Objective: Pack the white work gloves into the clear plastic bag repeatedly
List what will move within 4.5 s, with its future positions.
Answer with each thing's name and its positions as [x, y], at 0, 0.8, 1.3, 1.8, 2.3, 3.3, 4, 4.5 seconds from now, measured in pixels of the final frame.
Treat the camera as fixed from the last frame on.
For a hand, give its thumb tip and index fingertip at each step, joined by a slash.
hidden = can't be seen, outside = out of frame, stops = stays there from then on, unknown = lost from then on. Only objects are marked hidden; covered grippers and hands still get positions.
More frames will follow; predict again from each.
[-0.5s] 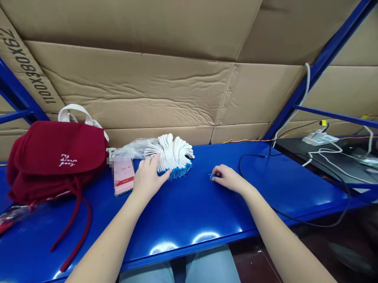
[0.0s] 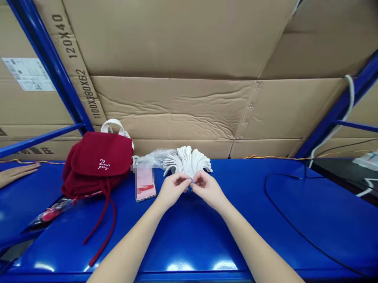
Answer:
small blue string: [191, 182] [163, 168] [175, 194] [188, 222] stops
left hand: [194, 179]/[192, 179] [166, 161]/[165, 163] [190, 189]/[192, 192] [194, 183]/[192, 182] [188, 174]/[184, 178] [176, 168]/[174, 168] [189, 185]/[186, 172] [187, 186]/[182, 168]
right hand: [190, 183]/[195, 182] [195, 186]/[195, 180] [202, 177]/[203, 173] [196, 184]/[197, 178] [205, 175]/[208, 172] [211, 183]/[204, 171] [192, 180]/[205, 167] unknown

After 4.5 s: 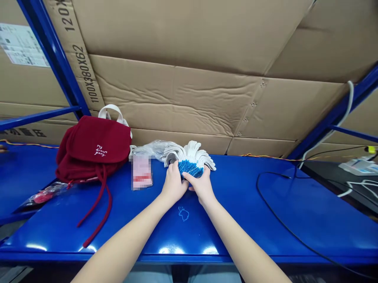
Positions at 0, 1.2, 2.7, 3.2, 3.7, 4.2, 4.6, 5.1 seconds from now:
left hand: [184, 179]/[180, 161] [187, 179]/[193, 171] [185, 179]/[184, 177] [179, 166]/[178, 163] [181, 163]/[176, 158] [185, 175]/[166, 149] [180, 173]/[172, 154] [177, 167]/[166, 153]

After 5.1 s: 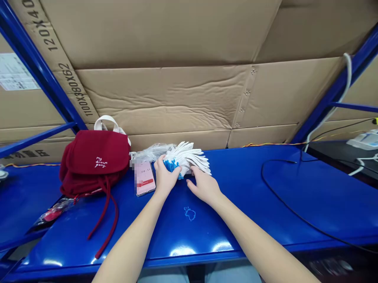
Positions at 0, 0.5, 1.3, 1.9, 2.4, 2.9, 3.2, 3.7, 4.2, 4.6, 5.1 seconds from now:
bundle of white work gloves with blue cuffs: [185, 160] [187, 160] [191, 162] [196, 170] [199, 168] [203, 183] [206, 180] [219, 176] [194, 189] [198, 183] [198, 184]
clear plastic bag: [153, 153] [153, 153] [153, 153] [153, 153] [153, 153] [153, 153] [164, 155] [167, 160] [170, 154] [170, 153] [173, 158]
right hand: [189, 181]/[189, 171] [192, 176]/[192, 163] [204, 162]/[199, 159] [210, 166]/[205, 171] [205, 184]/[197, 176] [206, 183]/[200, 167] [206, 185]/[205, 169] [220, 178]/[217, 157] [201, 193]/[195, 169] [200, 187]/[199, 160] [199, 188]/[194, 164]

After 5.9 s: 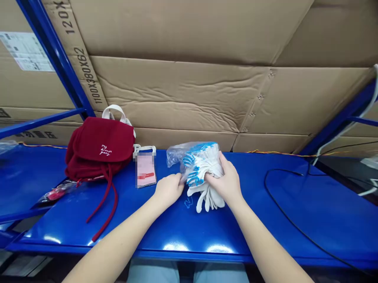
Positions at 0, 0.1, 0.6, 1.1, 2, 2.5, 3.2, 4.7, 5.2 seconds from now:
bundle of white work gloves with blue cuffs: [204, 173] [204, 173] [205, 172] [202, 174] [200, 170] [195, 171] [201, 168] [199, 163] [202, 161]
clear plastic bag: [186, 155] [187, 155] [194, 154] [186, 157] [187, 158] [188, 159] [195, 158] stops
left hand: [182, 181]/[180, 183] [179, 177]/[177, 181] [188, 179]/[184, 176] [172, 163]/[172, 166] [184, 176]/[187, 164] [183, 176]/[186, 170] [206, 193]/[203, 160] [193, 170]/[192, 162] [186, 163]/[190, 160]
right hand: [206, 172]/[220, 152] [207, 171]/[216, 154] [205, 172]/[219, 160] [202, 174]/[212, 159] [201, 173]/[210, 162] unknown

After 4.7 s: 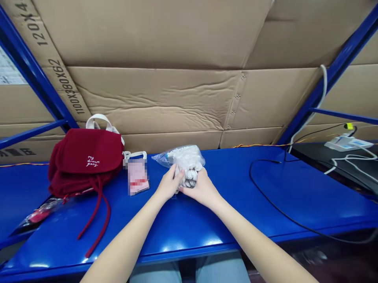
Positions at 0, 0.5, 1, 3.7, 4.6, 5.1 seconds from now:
bundle of white work gloves with blue cuffs: [189, 164] [192, 162] [196, 158] [186, 157] [189, 157] [186, 156]
clear plastic bag: [182, 160] [186, 160] [193, 155] [190, 170] [190, 168] [186, 162]
left hand: [184, 170]/[182, 163] [177, 165]/[180, 162] [185, 173]/[185, 174] [193, 197]/[194, 197] [184, 187]/[186, 185] [188, 181]/[189, 180]

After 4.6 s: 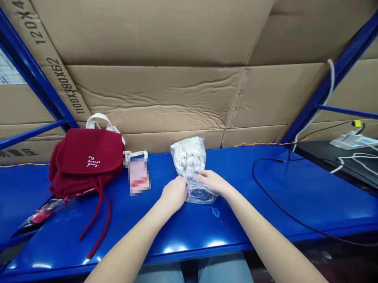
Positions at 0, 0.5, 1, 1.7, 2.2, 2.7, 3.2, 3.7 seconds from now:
clear plastic bag: [191, 167] [187, 161] [187, 160] [188, 163] [189, 159] [187, 160] stops
left hand: [185, 187]/[188, 184] [189, 180]/[190, 180] [187, 175]/[187, 174] [180, 172]/[184, 171] [180, 168]/[181, 166] [183, 180]/[173, 160] [180, 178]/[181, 157] [178, 173]/[173, 154]
right hand: [191, 176]/[199, 181] [198, 177]/[193, 176] [190, 186]/[183, 188] [194, 175]/[193, 179] [189, 184]/[185, 182] [187, 186]/[180, 177] [210, 208]/[202, 192] [238, 171]/[233, 168]

